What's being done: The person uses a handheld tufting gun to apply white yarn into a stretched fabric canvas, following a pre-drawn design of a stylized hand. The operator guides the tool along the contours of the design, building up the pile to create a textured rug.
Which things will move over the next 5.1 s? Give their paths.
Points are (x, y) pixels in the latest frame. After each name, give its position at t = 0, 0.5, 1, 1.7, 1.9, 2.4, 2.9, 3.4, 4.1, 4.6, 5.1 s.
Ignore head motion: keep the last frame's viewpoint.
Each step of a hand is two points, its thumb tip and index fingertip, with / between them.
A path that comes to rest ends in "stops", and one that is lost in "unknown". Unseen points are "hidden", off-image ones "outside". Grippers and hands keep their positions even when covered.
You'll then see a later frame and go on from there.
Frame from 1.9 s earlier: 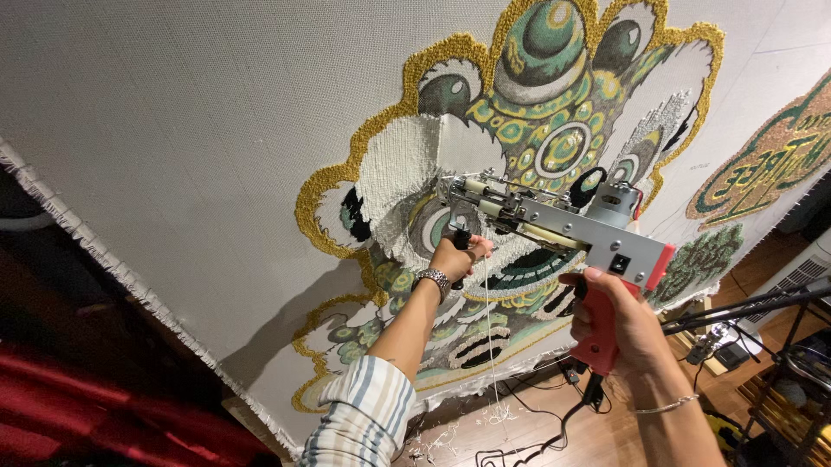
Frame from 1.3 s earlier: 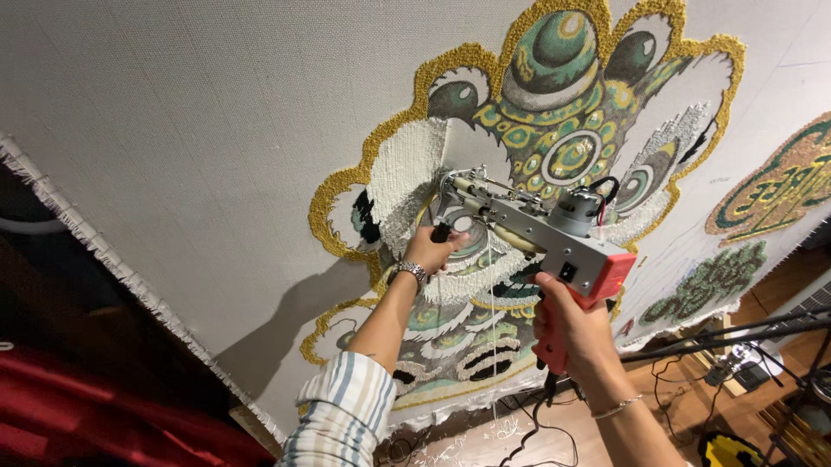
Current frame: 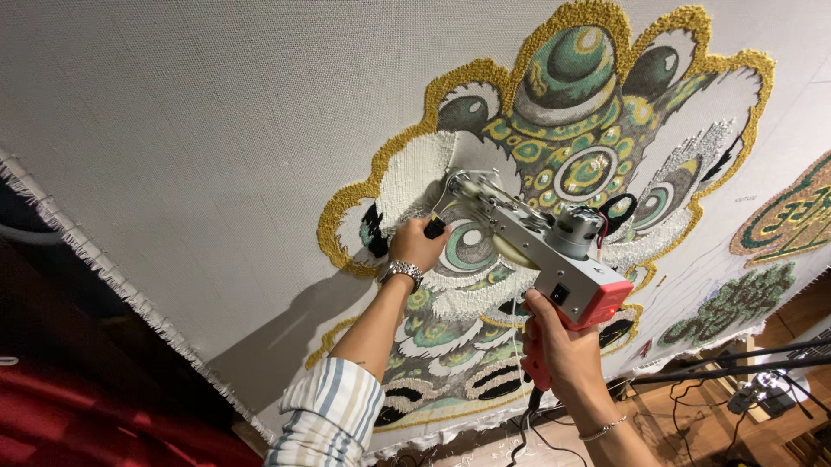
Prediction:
red and silver tufting gun: (545, 257) (546, 251) (551, 241) (552, 235) (553, 236) (560, 231) (563, 225) (564, 221) (569, 222) (622, 234) (641, 273)
white yarn strand: (514, 318) (521, 311) (525, 302) (523, 280) (523, 273) (522, 257) (524, 254) (527, 252) (529, 258) (520, 323) (525, 357)
left hand: (450, 229)/(438, 242) (451, 223)/(435, 226) (451, 219)/(438, 225) (453, 213)/(436, 221) (451, 213)/(438, 222) (453, 206)/(436, 209) (454, 201)/(434, 203) (456, 198)/(438, 200) (457, 198)/(447, 215) (522, 223)/(527, 224) (530, 264)/(530, 270)
right hand: (532, 296)/(532, 306) (533, 290)/(534, 300) (537, 286)/(530, 296) (538, 280)/(534, 291) (540, 280)/(542, 292) (544, 275)/(537, 287) (548, 270)/(547, 276) (548, 268)/(546, 271) (554, 273)/(552, 275) (626, 299)/(595, 293) (661, 341)/(621, 330)

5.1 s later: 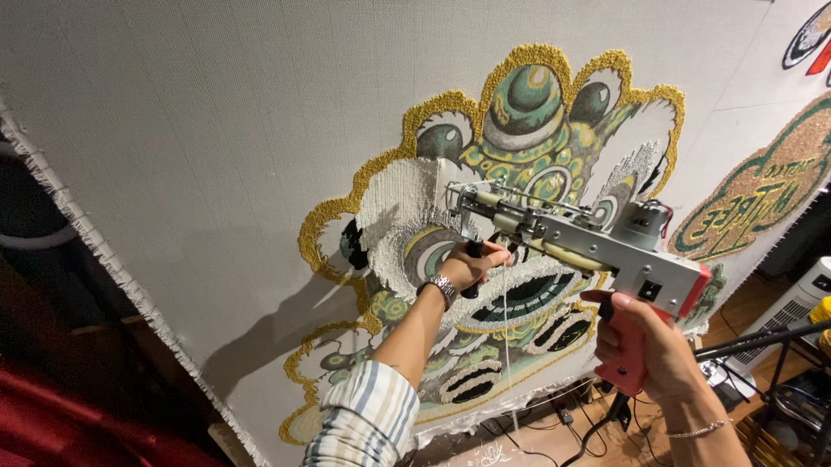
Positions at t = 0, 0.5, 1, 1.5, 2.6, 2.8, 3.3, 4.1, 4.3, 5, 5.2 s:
red and silver tufting gun: (601, 250) (580, 269) (567, 264) (546, 257) (505, 260) (507, 256) (508, 249) (517, 239) (517, 234) (523, 226) (524, 228)
white yarn strand: (508, 337) (491, 353) (486, 352) (489, 338) (494, 325) (492, 318) (488, 298) (481, 269) (477, 272) (472, 276) (487, 285)
left hand: (508, 252)/(507, 260) (496, 271)/(495, 278) (490, 272)/(486, 275) (477, 260)/(475, 263) (433, 236)/(415, 241) (433, 233)/(416, 236) (432, 228)/(414, 238) (436, 219)/(412, 221) (434, 216)/(415, 224) (437, 210)/(410, 207) (437, 210)/(412, 211)
right hand: (621, 301)/(589, 299) (594, 312)/(567, 317) (579, 303)/(558, 312) (548, 290)/(538, 299) (502, 295)/(505, 313) (503, 290)/(505, 307) (505, 282)/(506, 295) (510, 273)/(510, 284) (511, 270)/(507, 282) (516, 263)/(514, 272) (515, 263)/(516, 275)

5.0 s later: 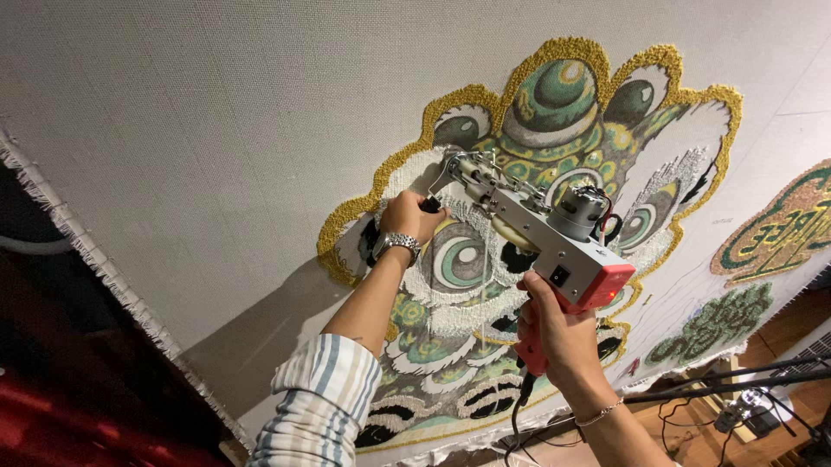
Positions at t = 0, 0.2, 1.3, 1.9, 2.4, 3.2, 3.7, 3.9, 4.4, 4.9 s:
red and silver tufting gun: (541, 236) (543, 238) (550, 232) (551, 223) (637, 249) (631, 259) (477, 236) (442, 247) (441, 308) (430, 322)
white yarn strand: (484, 285) (500, 296) hidden (527, 256) (541, 345) (546, 389) (620, 446) (617, 422) (680, 330) (554, 317)
left hand: (450, 213)/(423, 209) (450, 214)/(424, 213) (454, 202)/(440, 213) (459, 202)/(428, 199) (541, 237)/(541, 250) (540, 313)/(550, 312) (426, 292)/(436, 295) (397, 304)/(407, 305) (404, 343)/(408, 339) (377, 355)/(385, 350)
right hand: (530, 278)/(528, 287) (530, 278)/(530, 290) (539, 272)/(539, 278) (535, 269)/(533, 279) (658, 312)/(650, 307) (552, 412)/(547, 370) outside outside (708, 91)/(669, 87) (511, 227)/(510, 232)

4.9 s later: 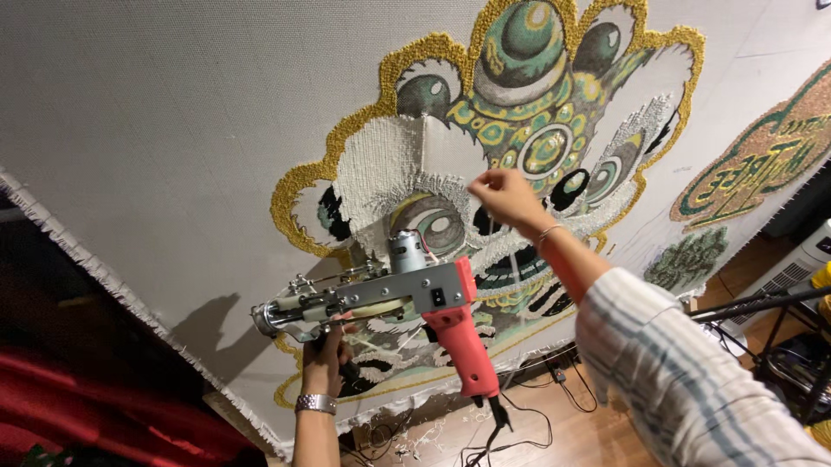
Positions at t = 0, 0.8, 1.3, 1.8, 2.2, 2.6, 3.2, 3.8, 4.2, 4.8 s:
red and silver tufting gun: (393, 288) (414, 301) (392, 297) (402, 306) (397, 305) (412, 300) (436, 303) (463, 302) (553, 323) (591, 340)
white yarn strand: (515, 279) (455, 258) (392, 357) (395, 362) (391, 361) (400, 357) (540, 336) (567, 414) (463, 417) (473, 428)
left hand: (339, 322)/(348, 317) (355, 336)/(352, 342) (342, 337)/(344, 333) (349, 338)/(351, 350) (346, 336)/(348, 354) (355, 329)/(356, 332) (365, 334)/(370, 336) (390, 336)/(396, 332) (460, 331)/(465, 337) (484, 367)/(490, 367)
right hand: (472, 188)/(472, 193) (415, 189)/(423, 188) (417, 190)/(425, 195) (411, 184)/(419, 185) (416, 203)/(425, 208) (478, 209)/(476, 219) (657, 323)/(673, 318) (678, 340)/(692, 338) (632, 357)/(582, 361) (629, 377)/(619, 381)

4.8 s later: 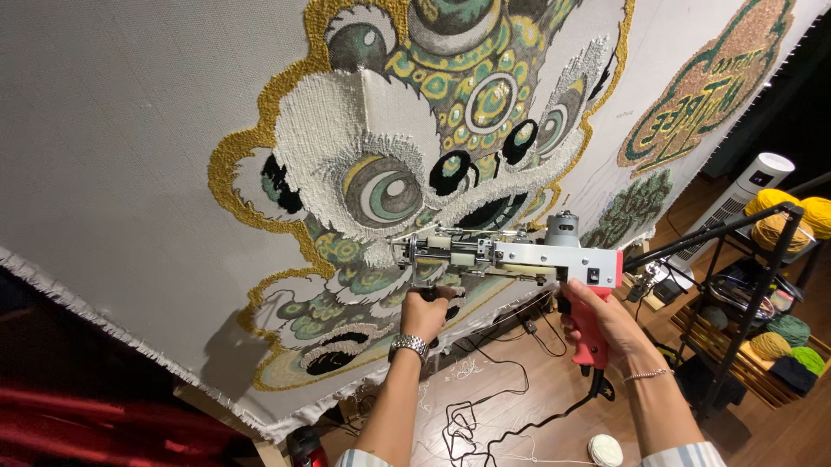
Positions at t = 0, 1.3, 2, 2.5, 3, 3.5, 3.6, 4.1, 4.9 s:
red and silver tufting gun: (539, 257) (510, 180) (492, 169) (463, 154) (411, 157) (430, 156) (430, 154) (430, 152) (432, 138)
white yarn strand: (436, 357) (417, 288) (398, 282) (393, 268) (384, 260) (339, 255) (340, 256) (336, 255) (377, 267)
left hand: (443, 299)/(448, 299) (393, 201)/(387, 212) (383, 190)/(375, 203) (366, 173)/(358, 187) (327, 153)/(311, 145) (322, 153)/(314, 142) (321, 151)/(314, 140) (321, 150)/(310, 133) (318, 138)/(308, 125)
right hand: (572, 281)/(565, 289) (511, 223)/(510, 235) (488, 207)/(488, 220) (452, 191)/(459, 203) (392, 190)/(408, 176) (421, 200)/(423, 208) (421, 198)/(423, 204) (416, 193)/(423, 202) (414, 182)/(422, 189)

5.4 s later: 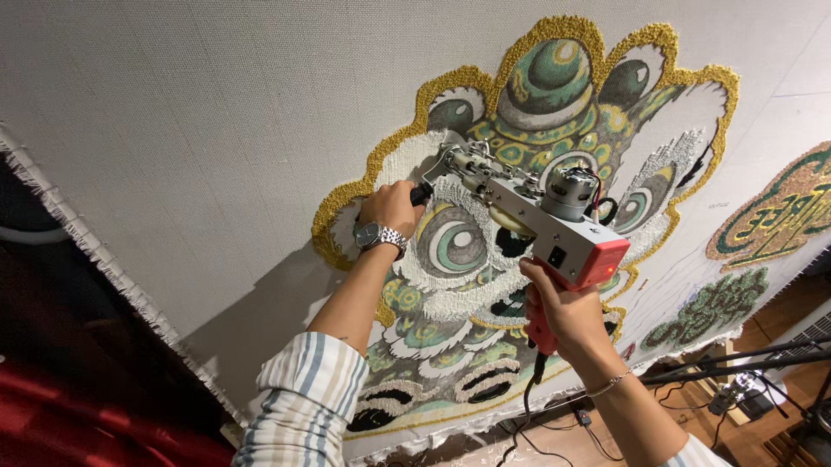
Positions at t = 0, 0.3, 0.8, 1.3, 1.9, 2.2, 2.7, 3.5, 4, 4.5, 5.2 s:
red and silver tufting gun: (538, 221) (540, 212) (542, 205) (546, 203) (552, 205) (597, 212) (655, 238) (601, 262) (579, 245) (547, 237) (542, 238)
white yarn strand: (467, 331) (465, 331) (474, 316) (470, 311) (465, 309) (487, 318) (500, 339) (475, 361) (473, 347) (457, 333) (455, 327)
left hand: (422, 209)/(416, 198) (421, 201)/(415, 188) (421, 196)/(414, 195) (423, 193)/(415, 186) (448, 198)/(434, 199) (507, 214)/(506, 208) (531, 234)/(526, 238) (502, 273)/(498, 281) (490, 252)/(486, 256) (471, 244)/(469, 244) (456, 229)/(445, 245)
right hand: (524, 266)/(529, 274) (527, 258)/(531, 262) (527, 251)/(530, 261) (531, 252)/(534, 260) (539, 257)/(544, 265) (592, 267)/(578, 265) (662, 303)/(636, 294) (612, 316)/(592, 318) (580, 293)/(574, 299) (537, 279)/(546, 289) (534, 279)/(538, 287)

